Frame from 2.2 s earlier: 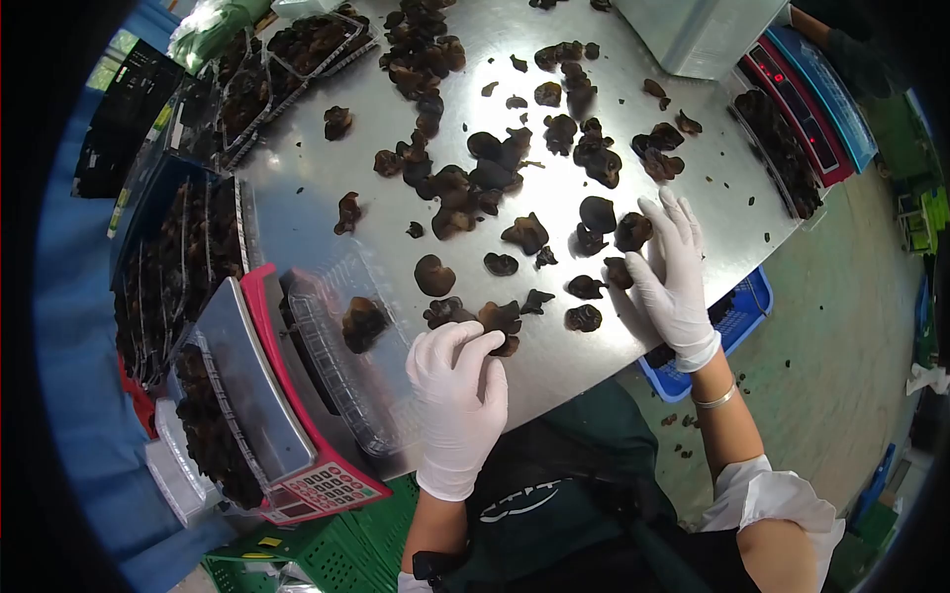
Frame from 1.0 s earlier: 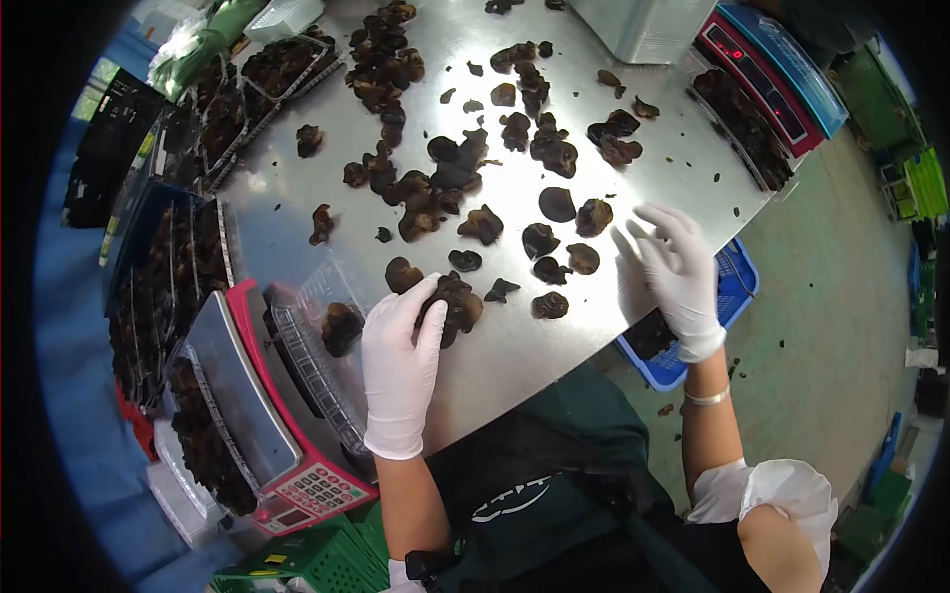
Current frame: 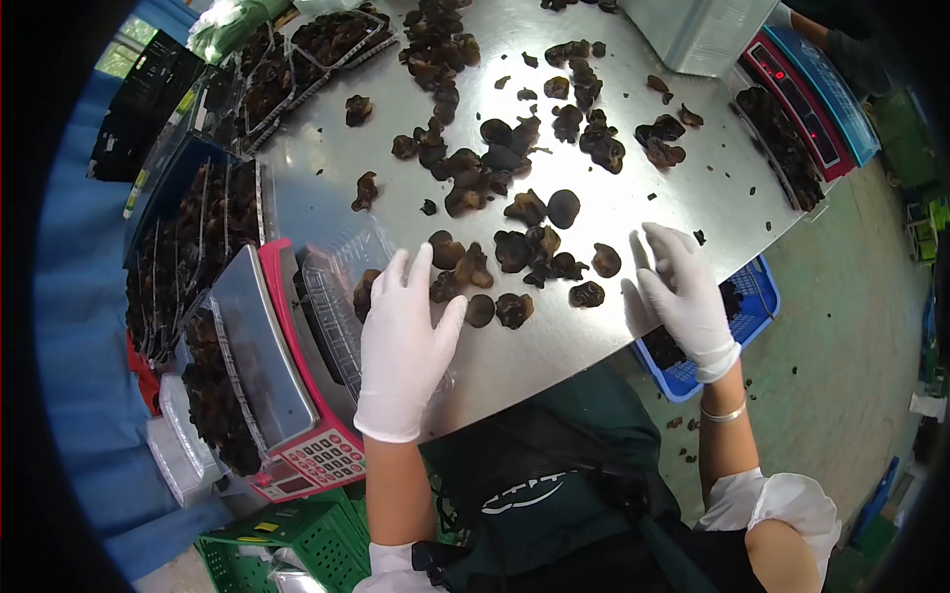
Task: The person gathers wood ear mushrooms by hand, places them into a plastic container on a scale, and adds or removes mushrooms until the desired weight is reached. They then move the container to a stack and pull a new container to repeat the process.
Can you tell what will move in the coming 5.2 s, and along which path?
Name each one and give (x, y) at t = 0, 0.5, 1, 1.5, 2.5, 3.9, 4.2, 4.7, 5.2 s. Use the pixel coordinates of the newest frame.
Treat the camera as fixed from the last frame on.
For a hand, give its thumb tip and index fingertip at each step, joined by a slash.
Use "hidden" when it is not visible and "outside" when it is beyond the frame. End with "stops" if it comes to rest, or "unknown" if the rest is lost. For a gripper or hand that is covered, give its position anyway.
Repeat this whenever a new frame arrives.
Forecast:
handful of wood ear mushrooms: (508, 264) (508, 264) (508, 264) (508, 264) (518, 264) (374, 344) stops
left hand: (449, 298)/(433, 246) (418, 263)/(419, 218) (431, 280)/(439, 229) (413, 277)/(423, 231) (484, 298)/(480, 224) (436, 425)/(426, 406) (526, 412)/(536, 396) stops
right hand: (644, 276)/(638, 236) (574, 205)/(559, 181) (543, 252)/(545, 242) (545, 261)/(562, 263) (553, 252)/(550, 204) (531, 274)/(518, 220) (543, 300)/(544, 271) (500, 302)/(499, 288) (313, 318)/(308, 300)

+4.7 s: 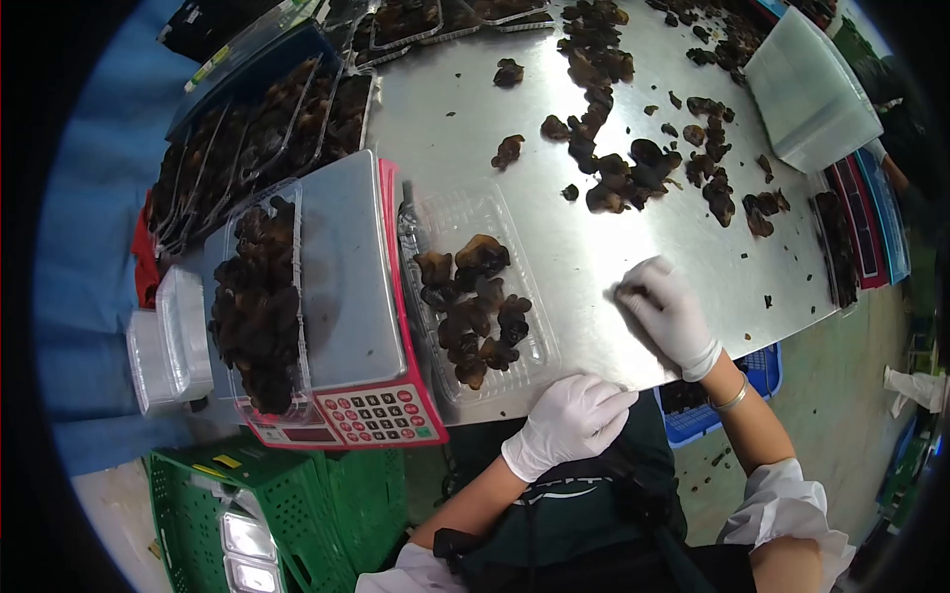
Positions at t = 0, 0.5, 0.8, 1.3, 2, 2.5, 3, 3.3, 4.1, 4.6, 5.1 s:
broad brown wood ear mushroom: hidden hidden hidden hidden hidden (643, 199) (693, 204) (599, 267) hidden hidden hidden
folded black wood ear mushroom: hidden hidden hidden hidden hidden (666, 266) (671, 256) (671, 256) (671, 256) (671, 256) (627, 296)
left hand: (621, 407)/(630, 395) (621, 411)/(629, 398) (621, 413)/(630, 399) (622, 414)/(631, 400) (622, 404)/(636, 393) (631, 371)/(641, 331) (631, 370)/(645, 350) (638, 375)/(648, 358) (639, 389)/(648, 374) stops
right hand: (620, 303)/(624, 290) (447, 256)/(446, 234) (496, 293)/(483, 273) (555, 284)/(529, 277) (641, 171)/(652, 143) (680, 287)/(672, 274) (691, 213)/(677, 190) (600, 270)/(601, 244) (590, 321)/(589, 303) (727, 303)/(729, 280) (647, 308)/(641, 300)

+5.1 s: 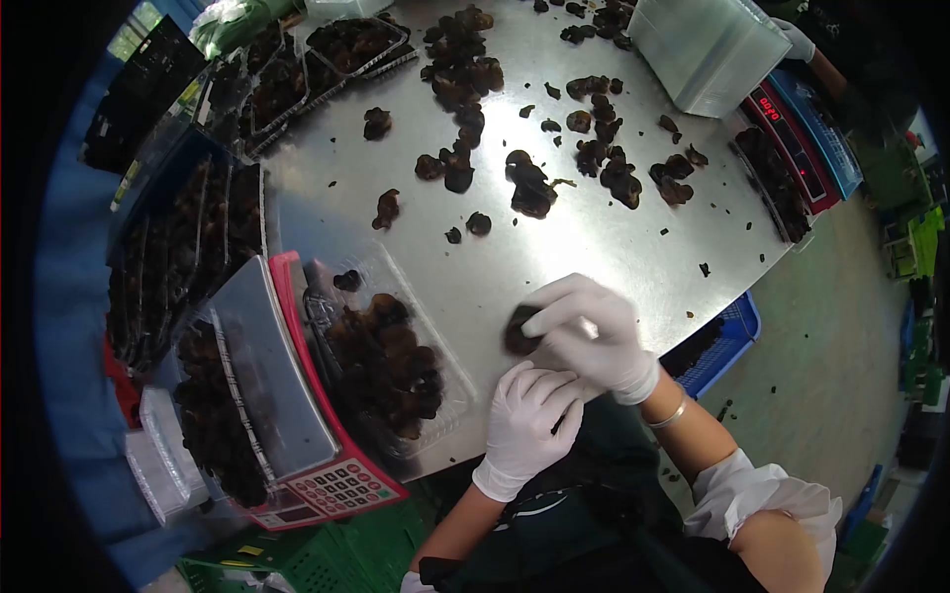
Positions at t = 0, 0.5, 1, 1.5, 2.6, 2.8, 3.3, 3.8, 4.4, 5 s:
small clump of dark wood ear mushrooms: (528, 184) (526, 184) (530, 180) (553, 240) hidden hidden hidden hidden hidden hidden
dark wood ear mushroom: (459, 178) (459, 178) (459, 178) (459, 178) (459, 178) (459, 178) (455, 154) (383, 255) hidden hidden
long brown wood ear mushroom: hidden hidden hidden hidden (478, 106) (514, 221) (581, 233) stops
right hand: (544, 336)/(530, 332) (544, 201)/(539, 182) (553, 160)/(558, 166) (557, 205)/(525, 244) (486, 111)/(460, 106) (512, 196)/(496, 208) (465, 151)/(468, 154) (398, 243)/(394, 248) (442, 281)/(426, 231) (400, 213)/(409, 162)

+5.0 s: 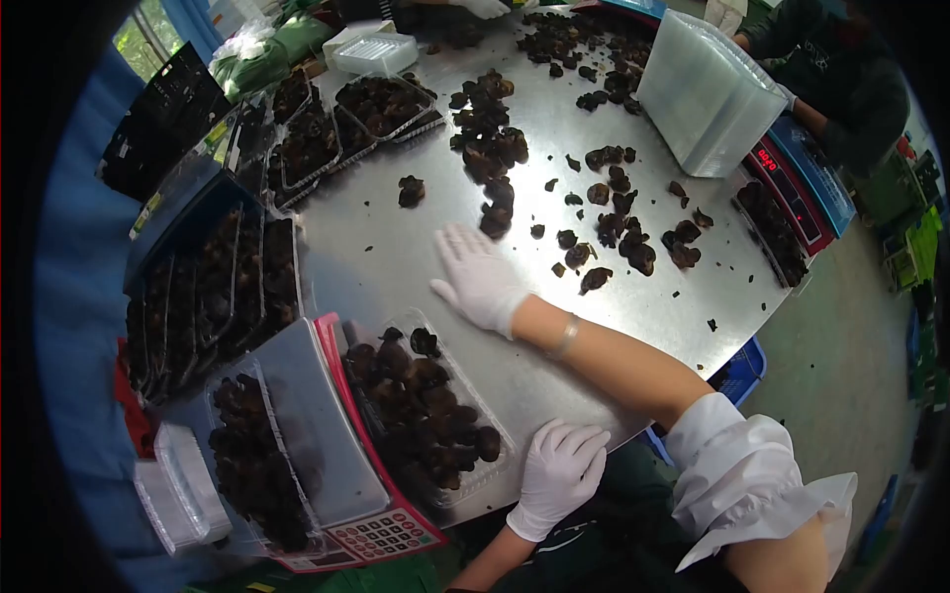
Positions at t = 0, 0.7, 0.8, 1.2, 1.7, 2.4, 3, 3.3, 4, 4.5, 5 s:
black wood ear mushroom: (496, 222) (528, 241) (547, 252) (547, 252) (543, 258) (510, 392) (621, 409) (606, 406) hidden hidden hidden
cupped brown wood ear mushroom: hidden hidden hidden hidden hidden hidden (658, 299) (658, 299) (658, 299) (667, 306) (638, 297)
smooth brown wood ear mushroom: hidden hidden hidden hidden hidden hidden hidden hidden hidden (702, 233) (722, 258)
left hand: (598, 452)/(604, 438) (597, 448)/(605, 436) (595, 447)/(604, 435) (596, 437)/(603, 425) (566, 426)/(571, 402) (523, 456)/(504, 424) (615, 403)/(620, 391) (601, 403)/(601, 390) (611, 340)/(603, 298) (660, 319)/(662, 298) (634, 309)/(637, 296)
right hand: (438, 282)/(445, 233) (541, 252)/(529, 198) (583, 267)/(562, 222) (643, 287)/(629, 258) (557, 261)/(553, 258) (529, 399)/(520, 397) (628, 394)/(621, 390) (662, 372)/(647, 368) (673, 288)/(673, 283) (706, 285)/(702, 278) (723, 251)/(699, 236)

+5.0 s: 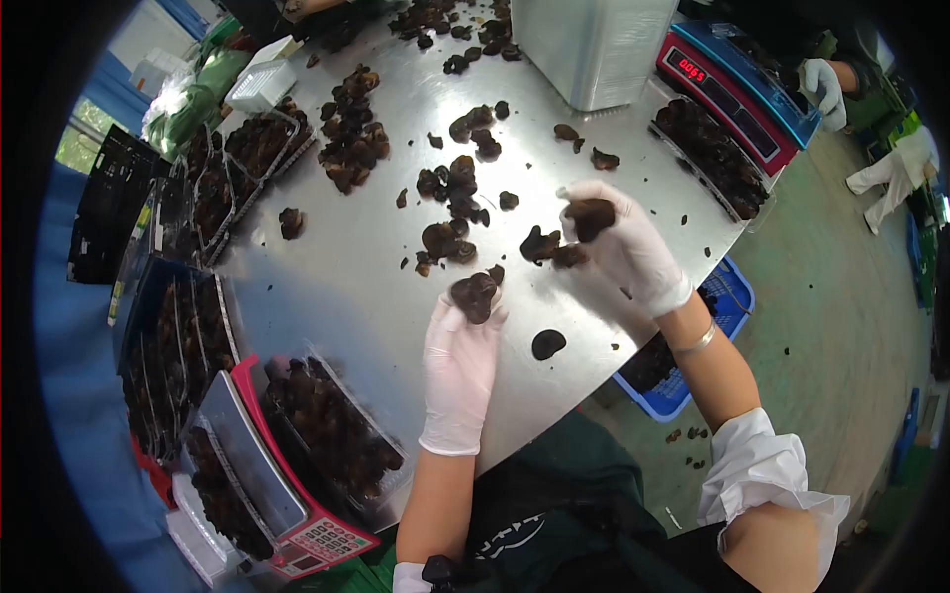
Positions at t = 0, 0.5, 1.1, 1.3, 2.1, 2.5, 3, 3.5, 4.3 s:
cupped brown wood ear mushroom: (475, 295) (446, 364) (314, 414) hidden hidden hidden hidden hidden hidden
smooth brown wood ear mushroom: (589, 218) (484, 386) (312, 427) hidden hidden hidden hidden hidden hidden
large brown wood ear mushroom: (442, 239) (442, 239) (442, 239) (442, 239) (437, 241) (485, 319) (479, 395) hidden hidden
heap of small wood ear mushrooms: hidden hidden (456, 211) (456, 211) (456, 211) (456, 211) (456, 211) (456, 211) (538, 251)
left hand: (473, 309)/(481, 290) (420, 377)/(453, 338) (318, 414)/(305, 408) (313, 418)/(281, 401) (474, 386)/(461, 355) (450, 383)/(457, 354) (463, 417)/(448, 388) (365, 447)/(311, 421) (526, 263)/(490, 226)
right hand: (587, 209)/(556, 195) (511, 348)/(485, 329) (580, 309)/(564, 308) (590, 299)/(573, 291) (445, 230)/(423, 220) (485, 309)/(484, 310) (495, 361)/(501, 374) (505, 366)/(481, 355) (516, 242)/(508, 237)

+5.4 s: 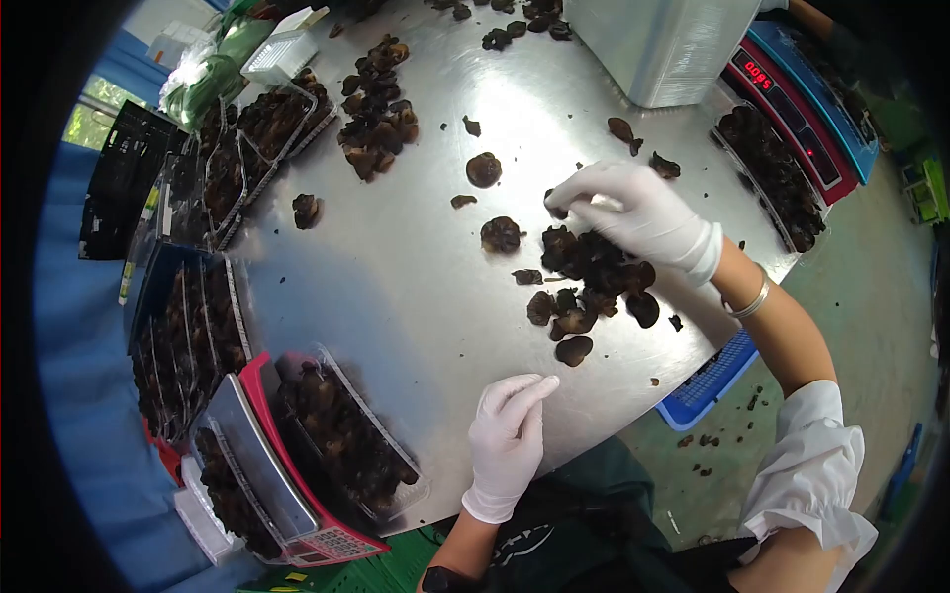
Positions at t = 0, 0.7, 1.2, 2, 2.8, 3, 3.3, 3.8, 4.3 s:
ruffled brown wood ear mushroom: (502, 234) (509, 338) (529, 298) (529, 298) (529, 298) (529, 298) (529, 298) (529, 298) hidden
round brown wood ear mushroom: (484, 169) (484, 169) (484, 169) (568, 252) (401, 458) (404, 470) (404, 470) (404, 470) hidden
heap of small wood ear mushrooms: (592, 279) (592, 279) (592, 279) (592, 279) (592, 279) (592, 279) (592, 279) (592, 279) (607, 303)
left hand: (541, 400)/(552, 381) (515, 409)/(492, 361) (526, 419)/(518, 392) (528, 424)/(532, 404) (533, 432)/(508, 399) (548, 450)/(527, 412) (532, 442)/(523, 416) (546, 330)/(491, 281) (578, 301)/(551, 251)
right hand: (576, 202)/(561, 198) (512, 326)/(511, 323) (519, 231)/(514, 211) (590, 248)/(585, 250) (387, 472)/(390, 459) (358, 469)/(351, 457) (429, 436)/(401, 419) (605, 175)/(587, 153) (595, 276)/(569, 265)

